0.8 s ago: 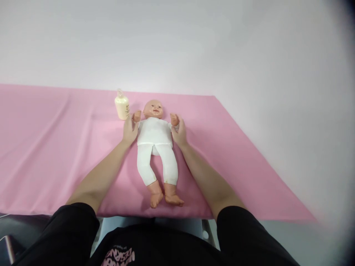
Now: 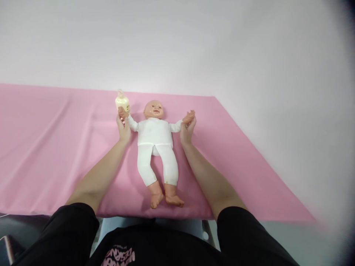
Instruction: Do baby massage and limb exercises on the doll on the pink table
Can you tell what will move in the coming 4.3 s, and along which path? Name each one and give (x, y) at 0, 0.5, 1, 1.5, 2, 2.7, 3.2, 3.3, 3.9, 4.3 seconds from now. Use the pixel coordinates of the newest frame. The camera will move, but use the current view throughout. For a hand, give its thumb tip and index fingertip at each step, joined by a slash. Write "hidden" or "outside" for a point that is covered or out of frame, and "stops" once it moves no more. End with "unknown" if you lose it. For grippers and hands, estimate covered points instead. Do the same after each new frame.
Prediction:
left hand: (124, 117)/(119, 112) (146, 127)/(146, 120) (130, 118)/(126, 112) (123, 117)/(117, 113) (140, 124)/(141, 117) (125, 117)/(123, 112) (120, 116)/(117, 112) (122, 116)/(119, 111) (143, 126)/(146, 121) (131, 118)/(128, 111)
right hand: (183, 123)/(193, 113) (168, 130)/(163, 121) (179, 123)/(190, 112) (186, 124)/(197, 117) (173, 125)/(173, 115) (176, 122)/(186, 112) (186, 122)/(190, 114) (185, 121)/(189, 112) (168, 126)/(163, 120) (179, 121)/(183, 113)

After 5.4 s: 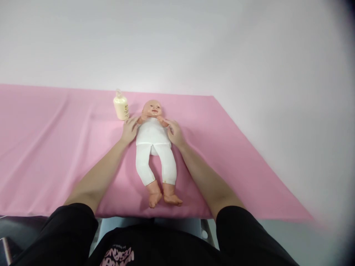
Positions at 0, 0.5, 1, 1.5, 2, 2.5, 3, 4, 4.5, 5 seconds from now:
left hand: (139, 123)/(140, 116) (131, 119)/(128, 112) (117, 117)/(114, 115) (133, 120)/(131, 111) (136, 121)/(135, 113) (116, 119)/(112, 115) (127, 117)/(123, 110) (124, 117)/(120, 111) (121, 116)/(116, 112) (140, 124)/(140, 115)
right hand: (168, 126)/(164, 120) (175, 122)/(177, 115) unknown

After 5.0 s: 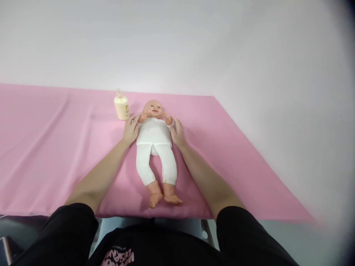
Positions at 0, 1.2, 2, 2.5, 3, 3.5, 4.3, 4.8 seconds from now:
left hand: (140, 124)/(141, 115) (123, 116)/(115, 112) (141, 126)/(145, 120) (126, 117)/(122, 111) (122, 116)/(118, 112) (139, 124)/(141, 117) (118, 118)/(118, 115) (124, 117)/(122, 112)
right hand: (169, 124)/(169, 117) (185, 121)/(189, 113) (168, 130)/(163, 122) (180, 122)/(184, 114) (185, 123)/(190, 115) (170, 126)/(169, 119) (185, 122)/(186, 114) (181, 121)/(183, 114)

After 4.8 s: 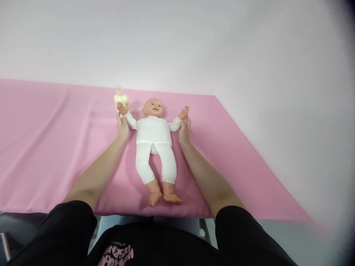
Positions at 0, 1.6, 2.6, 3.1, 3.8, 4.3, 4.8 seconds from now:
right hand: (182, 119)/(184, 113) (186, 121)/(190, 114) (171, 124)/(176, 113) (186, 122)/(193, 114) (170, 125)/(171, 114) (169, 126)/(169, 115) (184, 122)/(192, 114)

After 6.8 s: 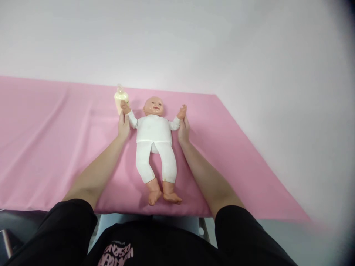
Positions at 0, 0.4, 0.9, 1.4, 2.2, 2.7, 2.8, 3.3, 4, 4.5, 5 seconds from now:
right hand: (181, 118)/(184, 108) (166, 127)/(162, 119) (179, 119)/(181, 112) (187, 121)/(189, 113) (167, 124)/(166, 118) (185, 119)/(187, 113) (187, 121)/(189, 115) (182, 119)/(185, 111) (171, 122)/(171, 115) (186, 119)/(188, 111) unknown

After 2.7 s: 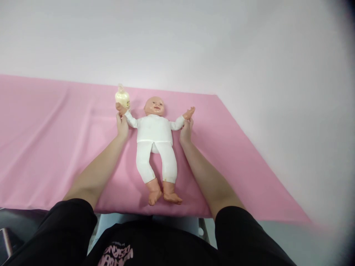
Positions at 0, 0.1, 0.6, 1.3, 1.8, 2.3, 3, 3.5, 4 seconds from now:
right hand: (186, 119)/(187, 113) (187, 121)/(189, 115) (183, 119)/(185, 111) (171, 122)/(171, 115) (187, 119)/(189, 111) unknown

